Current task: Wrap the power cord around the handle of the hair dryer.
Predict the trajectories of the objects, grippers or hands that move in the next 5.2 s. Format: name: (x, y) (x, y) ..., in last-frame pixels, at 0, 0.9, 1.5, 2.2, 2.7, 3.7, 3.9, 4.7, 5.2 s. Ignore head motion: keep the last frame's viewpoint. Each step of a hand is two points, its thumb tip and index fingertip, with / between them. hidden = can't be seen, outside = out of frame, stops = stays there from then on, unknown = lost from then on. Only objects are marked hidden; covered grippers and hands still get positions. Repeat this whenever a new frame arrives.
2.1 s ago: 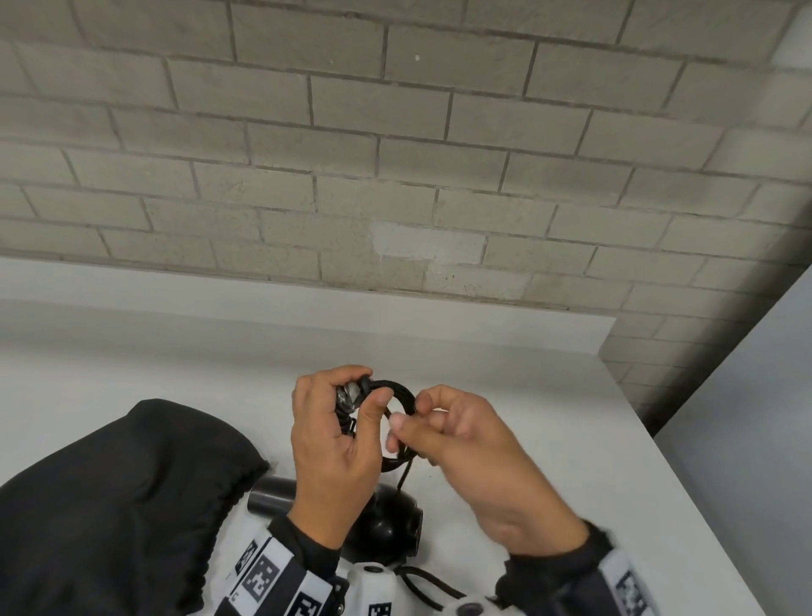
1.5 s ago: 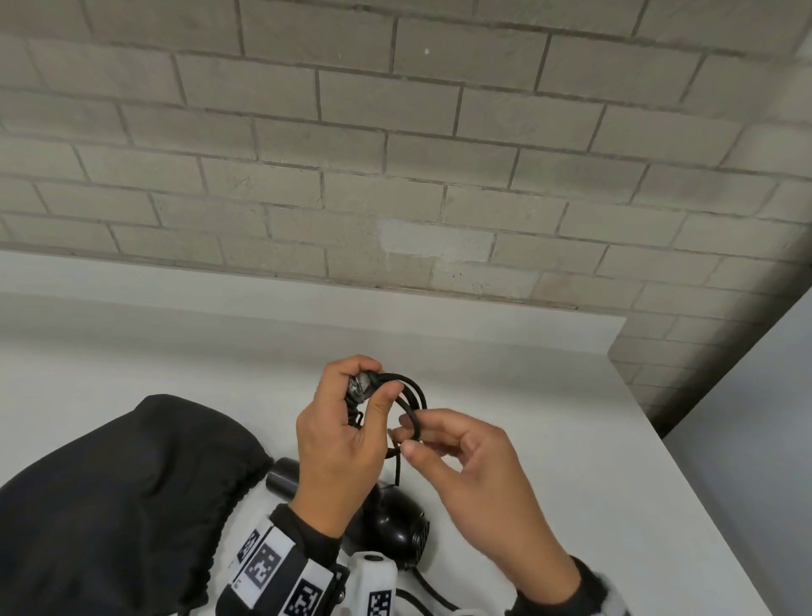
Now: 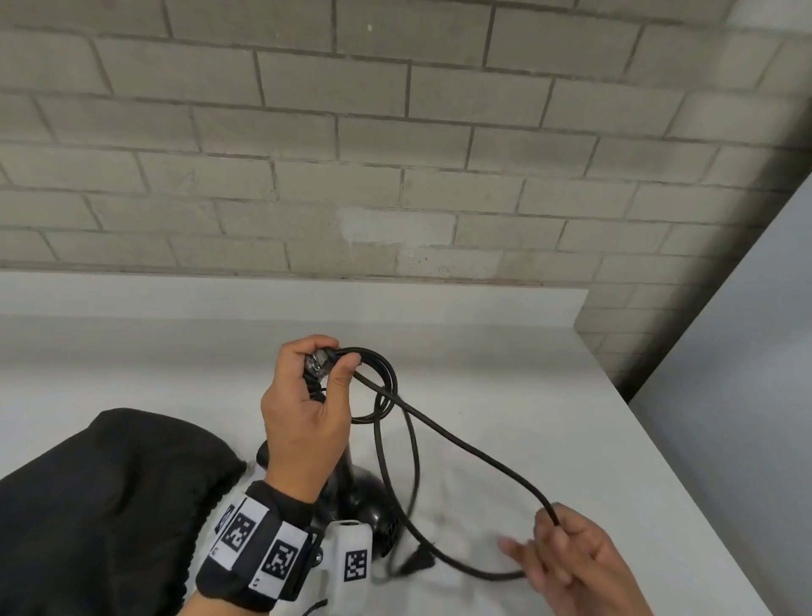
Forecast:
black hair dryer: (355, 498) (353, 499) (343, 500) (341, 496) (344, 498) (341, 504) (338, 505) (343, 513) (331, 498)
black power cord: (393, 404) (387, 406) (373, 402) (380, 402) (378, 404) (369, 410) (369, 415) (372, 433) (357, 416)
left hand: (353, 356)/(336, 345) (344, 360)/(331, 351) (343, 359)/(325, 352) (337, 366)/(324, 353) (337, 367)/(325, 356) (375, 406)/(350, 384) (356, 398)/(341, 386) (346, 399)/(352, 378) (321, 376)/(323, 371)
right hand: (538, 547)/(532, 546) (560, 485)/(579, 479) (372, 429)/(390, 430) (540, 472)/(504, 473) (484, 470)/(488, 433) (357, 337)/(350, 332) (355, 349)/(351, 351) (364, 418)/(359, 431) (371, 409)/(347, 414)

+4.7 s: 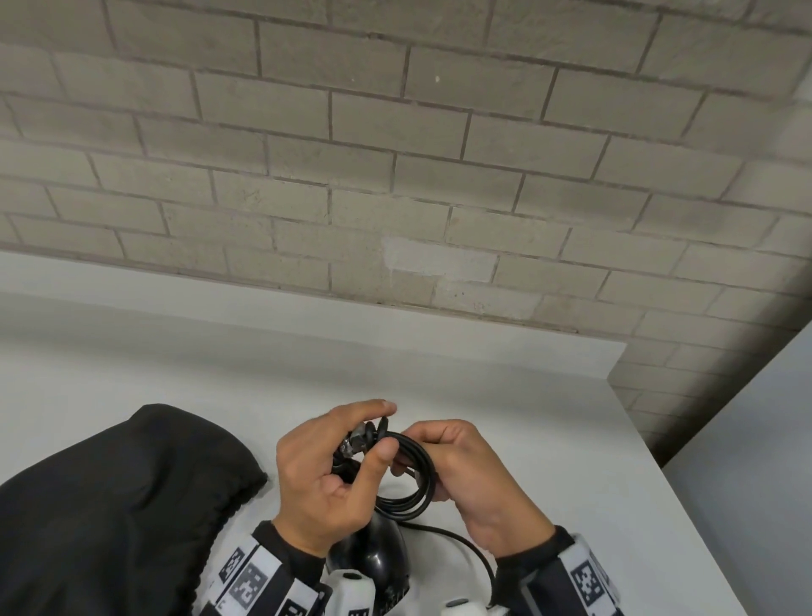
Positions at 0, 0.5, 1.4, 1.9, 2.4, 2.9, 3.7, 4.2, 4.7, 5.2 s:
black hair dryer: (370, 546) (360, 528) (367, 533) (374, 543) (371, 531) (370, 530) (363, 529) (379, 528) (385, 526) (385, 522)
black power cord: (403, 467) (391, 448) (392, 432) (392, 471) (390, 436) (400, 446) (403, 443) (415, 440) (408, 445) (407, 445)
left hand: (386, 430)/(391, 408) (363, 403)/(363, 397) (395, 409)/(381, 398) (381, 420)/(371, 403) (382, 402)/(369, 387) (383, 393)/(370, 382) (377, 392)/(362, 383) (379, 388)/(365, 380) (371, 394)/(352, 390) (376, 389)/(358, 384)
right hand: (394, 449)/(389, 463) (407, 443)/(379, 443) (391, 447)/(377, 455) (388, 444)/(387, 469) (392, 459)/(386, 451) (405, 506)/(421, 505) outside outside unknown

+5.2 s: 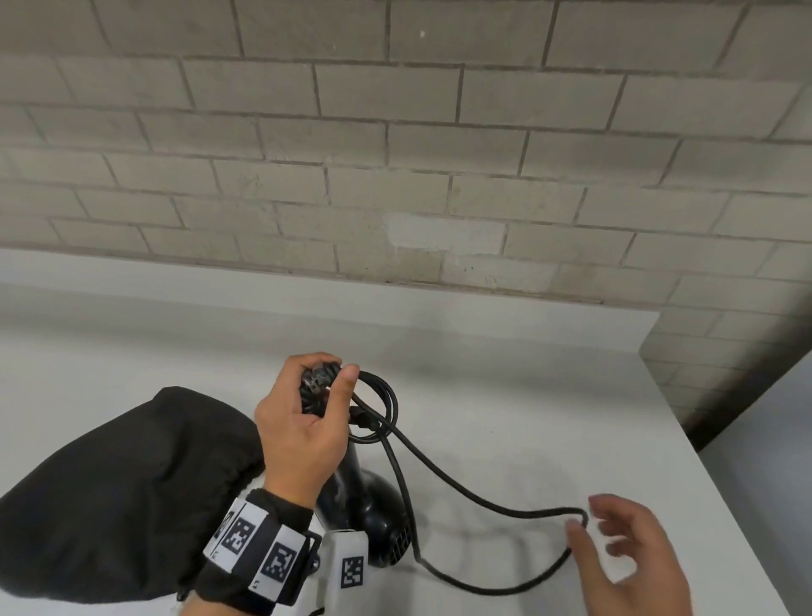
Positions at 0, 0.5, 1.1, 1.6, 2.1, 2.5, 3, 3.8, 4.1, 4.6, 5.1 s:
black hair dryer: (358, 500) (339, 502) (342, 502) (322, 508) (318, 507) (323, 506) (327, 502) (329, 499) (331, 496) stops
black power cord: (388, 424) (371, 422) (374, 420) (361, 417) (362, 430) (357, 417) (360, 404) (358, 387) (352, 393) (348, 390) (354, 395)
left hand: (347, 370)/(335, 365) (344, 371)/(334, 365) (349, 370)/(337, 363) (349, 396)/(349, 376) (348, 400)/(345, 384) (337, 383)/(335, 374) (352, 383)/(350, 361) (367, 369)/(359, 355) (339, 359)/(337, 348) stops
right hand: (553, 521)/(570, 514) (438, 491)/(423, 512) (378, 486)/(380, 445) (375, 351)/(372, 350) (364, 372)/(359, 374) (352, 430)/(347, 421) (365, 416)/(349, 410) (370, 405)/(360, 381) (371, 392)/(355, 404) (360, 419)/(350, 417) (380, 437)/(393, 435)

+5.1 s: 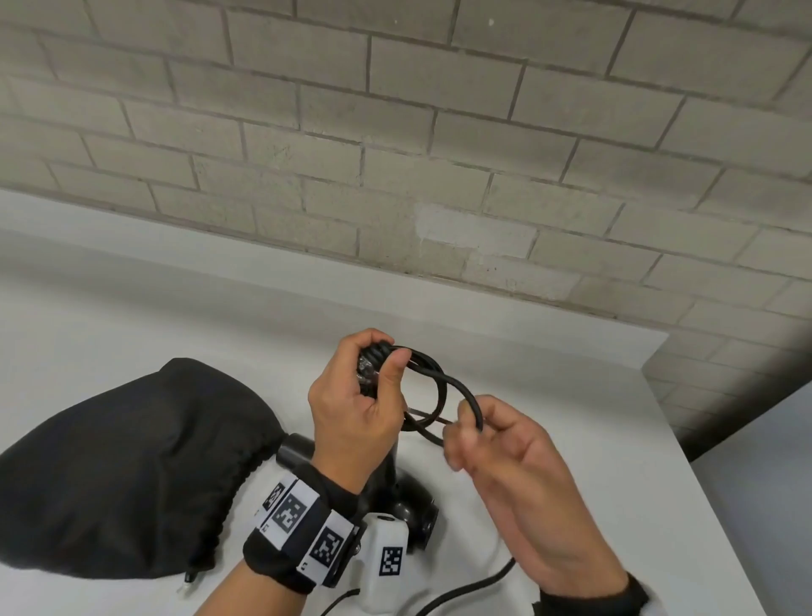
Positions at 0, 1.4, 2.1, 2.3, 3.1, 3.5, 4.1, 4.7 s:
black hair dryer: (388, 493) (388, 486) (383, 484) (386, 485) (383, 487) (382, 488) (377, 499) (371, 500)
black power cord: (416, 391) (419, 396) (415, 396) (417, 399) (422, 397) (415, 395) (407, 393) (399, 400)
left hand: (399, 349)/(388, 338) (390, 339)/(374, 339) (387, 339)/(375, 336) (390, 340)/(376, 336) (388, 343)/(376, 340) (389, 346)/(377, 342) (419, 381)/(394, 356) (386, 368)/(376, 359)
right hand: (452, 439)/(459, 437) (457, 463)/(470, 450) (507, 598)/outside (478, 598)/(459, 541) (527, 482)/(536, 520) (439, 448)/(460, 404) (422, 331)/(422, 329) (416, 368)/(393, 387)

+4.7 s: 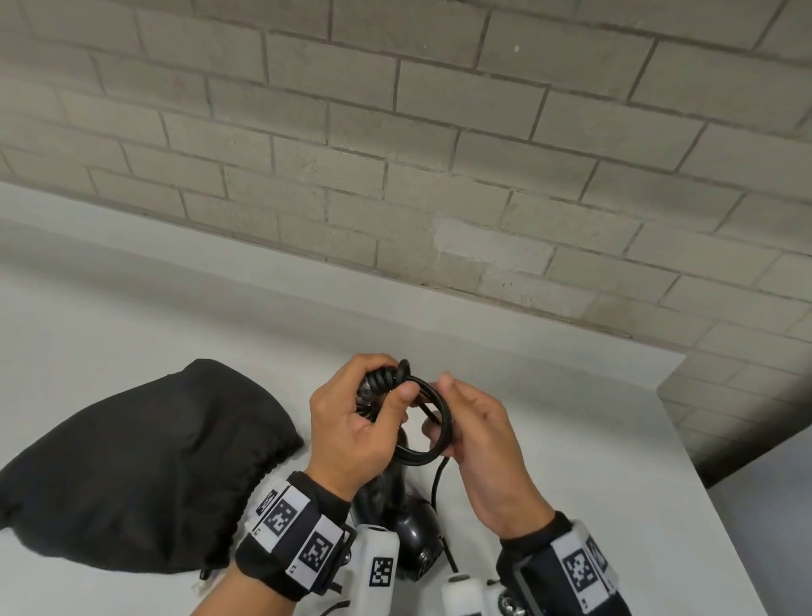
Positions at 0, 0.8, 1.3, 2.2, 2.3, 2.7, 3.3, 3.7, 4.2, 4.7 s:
black power cord: (419, 409) (422, 395) (420, 387) (421, 398) (424, 399) (430, 405) (432, 408) (443, 417) (432, 404) (420, 395)
left hand: (409, 376)/(398, 367) (425, 365)/(409, 360) (420, 374)/(409, 366) (418, 362)/(412, 353) (416, 361)/(408, 351) (404, 351)/(397, 344) (404, 353)/(399, 344) (418, 361)/(410, 355) (405, 355)/(397, 350) (406, 355)/(397, 350)
right hand: (437, 378)/(413, 396) (425, 414)/(435, 385) (414, 422)/(397, 412) (433, 425)/(422, 415) (443, 416)/(435, 417) (453, 469)/(469, 469) (562, 520)/(541, 508) (660, 570)/(602, 559) (539, 501)/(543, 490) (437, 410)/(417, 440)

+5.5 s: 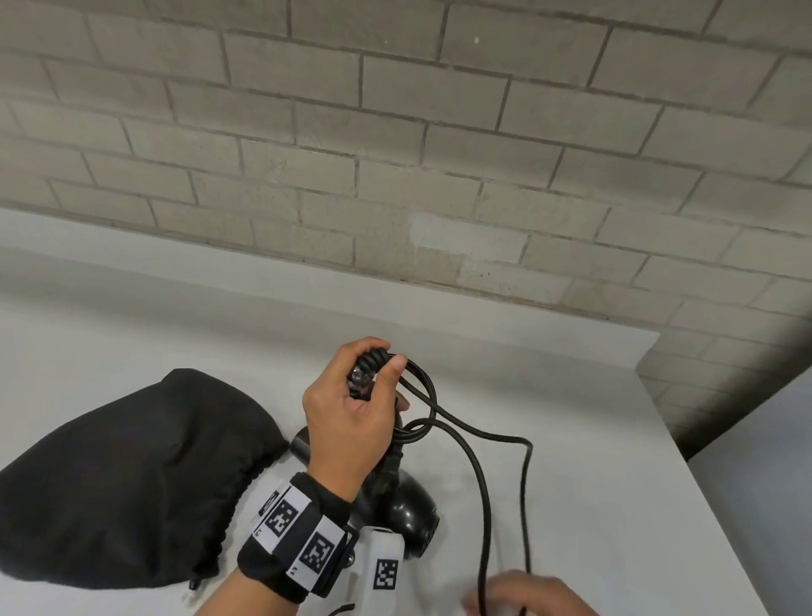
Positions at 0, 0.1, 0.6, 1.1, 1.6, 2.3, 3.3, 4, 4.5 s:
black power cord: (424, 409) (432, 413) (413, 398) (410, 398) (413, 400) (398, 404) (401, 404) (388, 390) (392, 392)
left hand: (397, 358)/(389, 348) (403, 361)/(393, 351) (389, 359)/(379, 352) (374, 357)/(367, 350) (388, 358)/(378, 351) (417, 395)/(394, 371) (389, 374)/(382, 357) (389, 357)/(376, 354) (387, 359)/(377, 335)
right hand: (484, 589)/(464, 571) (451, 563)/(436, 523) (463, 403)/(435, 410) (550, 444)/(522, 472) (468, 462)/(479, 424) (406, 330)/(399, 334) (395, 427)/(394, 413) (399, 405)/(387, 408) (415, 396)/(403, 403)

